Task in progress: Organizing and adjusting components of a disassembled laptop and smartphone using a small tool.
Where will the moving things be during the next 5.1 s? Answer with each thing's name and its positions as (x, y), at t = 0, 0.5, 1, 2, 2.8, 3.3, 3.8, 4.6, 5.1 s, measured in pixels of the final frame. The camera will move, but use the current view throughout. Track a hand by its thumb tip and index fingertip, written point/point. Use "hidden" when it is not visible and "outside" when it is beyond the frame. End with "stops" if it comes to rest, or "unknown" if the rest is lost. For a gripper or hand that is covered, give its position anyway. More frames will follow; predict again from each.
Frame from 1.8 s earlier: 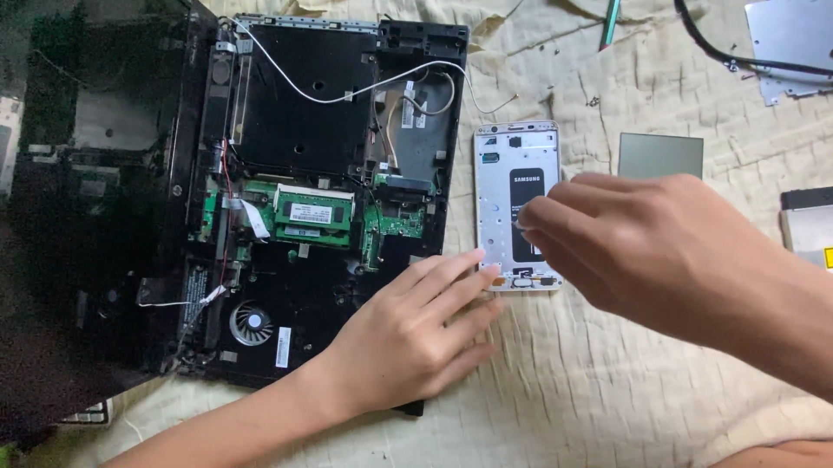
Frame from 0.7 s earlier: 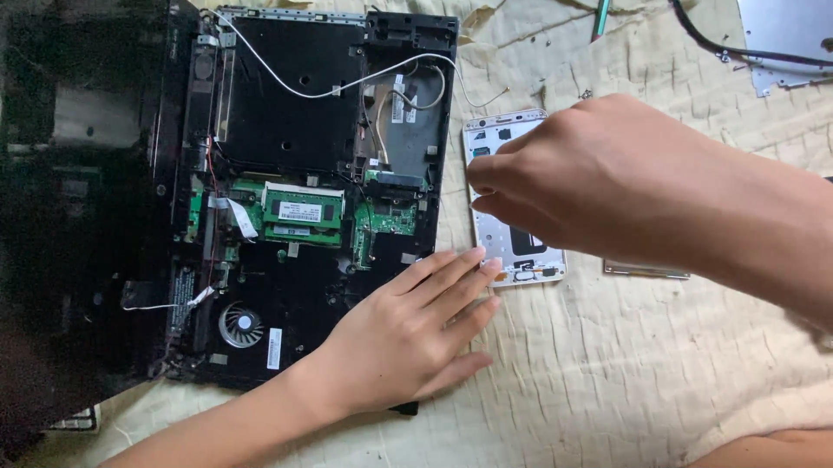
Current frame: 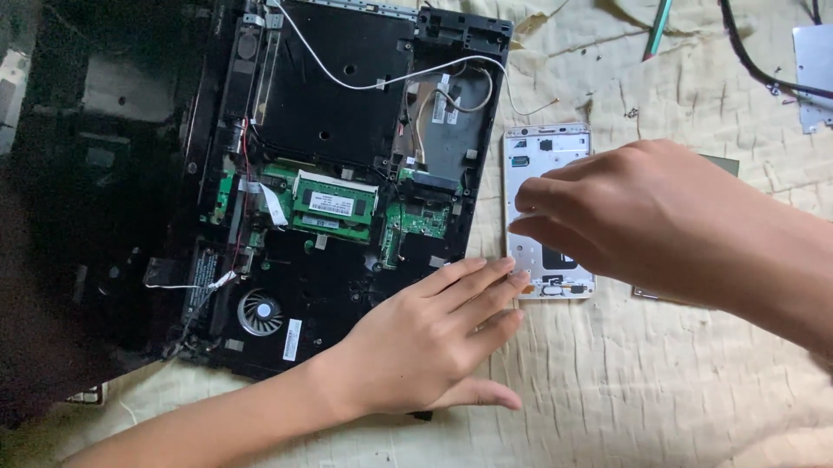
left hand: (526, 403)/(511, 309) (524, 397)/(512, 309) (527, 395)/(512, 307) (522, 386)/(509, 319) (510, 364)/(509, 316) stops
right hand: (532, 234)/(556, 230) (534, 233)/(554, 230) (530, 233)/(551, 226) (491, 235)/(528, 220) (513, 233)/(544, 230) (533, 242)/(555, 239) (518, 231)/(535, 218) (519, 221)/(542, 214) (533, 235)/(544, 223)

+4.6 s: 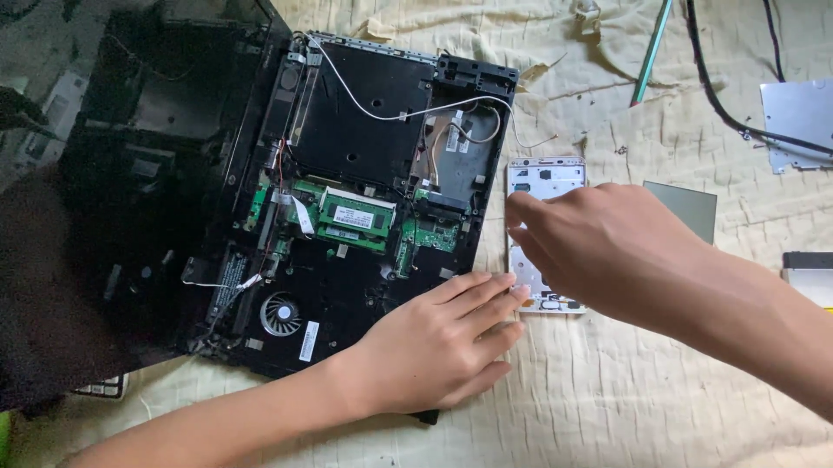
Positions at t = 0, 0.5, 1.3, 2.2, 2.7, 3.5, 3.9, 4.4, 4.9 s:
small white precision screwdriver: hidden hidden hidden hidden (740, 170) (705, 160) (694, 158) (690, 152) (690, 152)
right hand: (521, 239)/(542, 233) (533, 252)/(543, 242) (528, 244)/(545, 251) (543, 251)/(538, 245) (712, 171)/(714, 160) (689, 164)/(691, 147) (679, 163)/(677, 148) (678, 154)/(672, 143) (676, 151)/(668, 141)

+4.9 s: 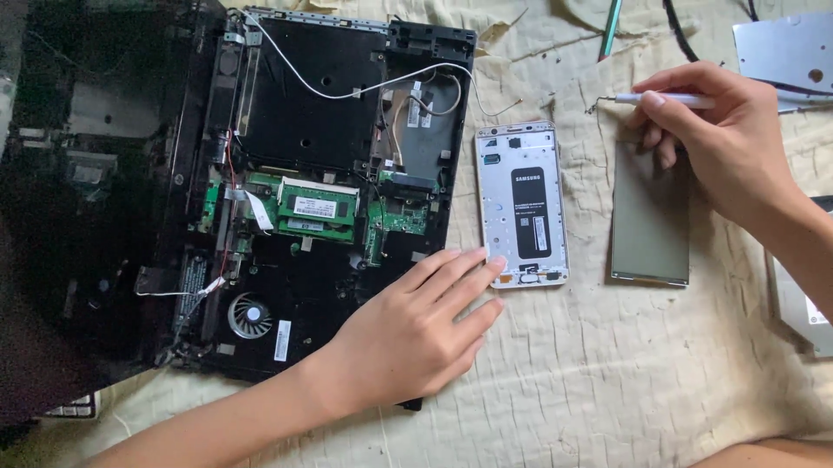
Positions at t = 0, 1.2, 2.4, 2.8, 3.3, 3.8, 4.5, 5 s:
small white precision screwdriver: (660, 100) (667, 96) (672, 95) (664, 105) (530, 254) (523, 258) stops
left hand: (479, 340)/(491, 298) (479, 338)/(491, 297) (476, 338)/(488, 297) (481, 326)/(498, 299) (476, 307)/(463, 273) (463, 295)/(462, 285) (423, 296)/(423, 311) (466, 306)/(458, 304)
right hand: (646, 100)/(638, 90) (657, 101)/(649, 87) (667, 90)/(653, 92) (656, 97)/(630, 111) (517, 257)/(504, 275) (509, 263)/(496, 280) (509, 267)/(494, 280) (512, 261)/(500, 279)

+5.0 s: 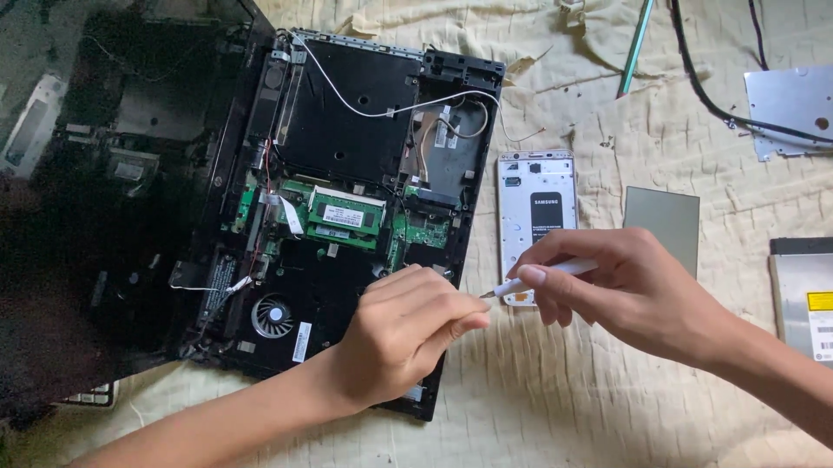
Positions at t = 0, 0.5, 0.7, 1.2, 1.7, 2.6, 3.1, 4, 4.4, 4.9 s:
small white precision screwdriver: (539, 277) (537, 276) (536, 277) (536, 277) (535, 276) (536, 272) (534, 274) (531, 281) (527, 296) (602, 242)
left hand: (486, 318)/(479, 315) (456, 324)/(449, 331) (478, 329)/(471, 330) (493, 331)/(498, 321) (486, 318)/(482, 313) (468, 291)/(459, 288) (467, 291)/(458, 287) (468, 299)/(462, 295) (470, 313)/(465, 306) (486, 312)/(476, 268)
right hand: (530, 280)/(516, 297) (528, 281)/(513, 295) (528, 281)/(512, 293) (527, 283)/(512, 294) (526, 283)/(510, 293) (531, 290)/(508, 268) (531, 296)/(505, 270) (527, 294)/(495, 281) (518, 309)/(490, 299) (585, 262)/(577, 234)

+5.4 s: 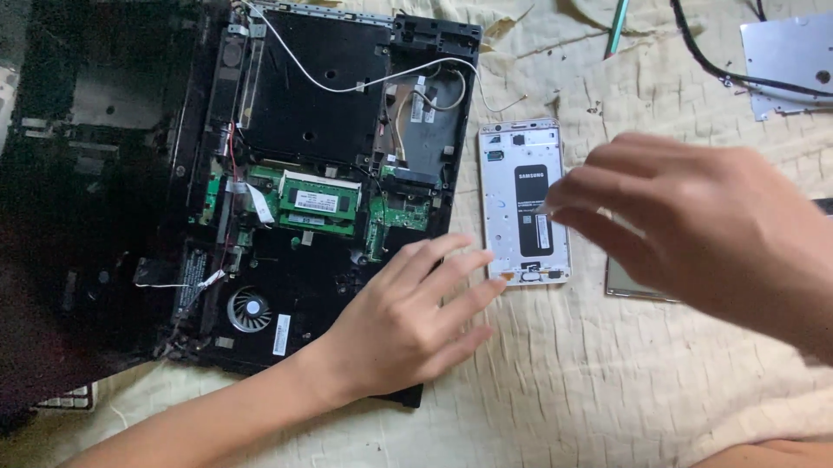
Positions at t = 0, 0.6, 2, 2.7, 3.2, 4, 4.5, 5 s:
small white precision screwdriver: (547, 209) (621, 162) (593, 207) (547, 256) hidden hidden hidden hidden
left hand: (490, 324)/(500, 278) (487, 332)/(497, 285) (487, 312)/(486, 306) (494, 324)/(499, 285) stops
right hand: (568, 219)/(566, 207) (635, 164)/(629, 152) (621, 213)/(610, 202) (577, 268)/(578, 257) (545, 295)/(563, 291) (541, 296)/(555, 290) (543, 293)/(545, 278) (535, 292)/(540, 279)

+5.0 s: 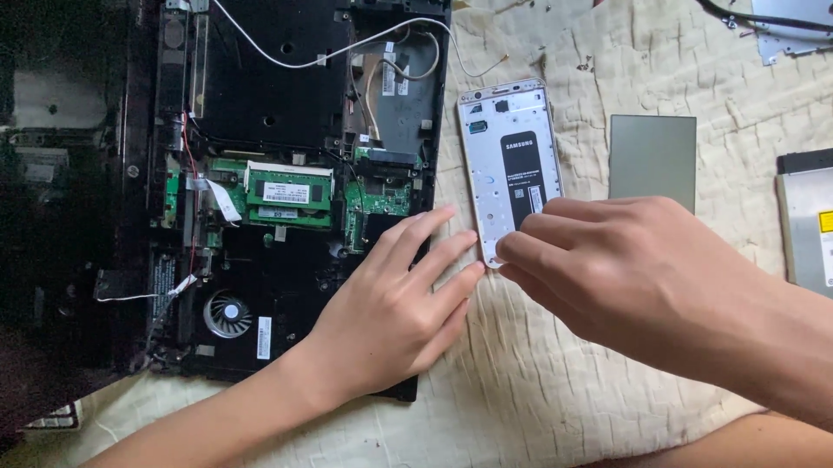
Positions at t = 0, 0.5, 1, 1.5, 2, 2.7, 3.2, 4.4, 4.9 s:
left hand: (465, 301)/(472, 265) (466, 300)/(473, 262) (464, 302)/(467, 262) (462, 310)/(455, 284) (464, 305)/(451, 285) (460, 308)/(465, 267) (462, 306)/(461, 271) (462, 306)/(457, 275) (458, 302)/(451, 278)
right hand: (515, 275)/(521, 260) (520, 278)/(523, 264) (496, 281)/(503, 255) (510, 293)/(491, 265) (516, 302)/(480, 252) (499, 295)/(488, 254) (524, 298)/(485, 249) (521, 289)/(486, 249) (520, 293)/(487, 255)

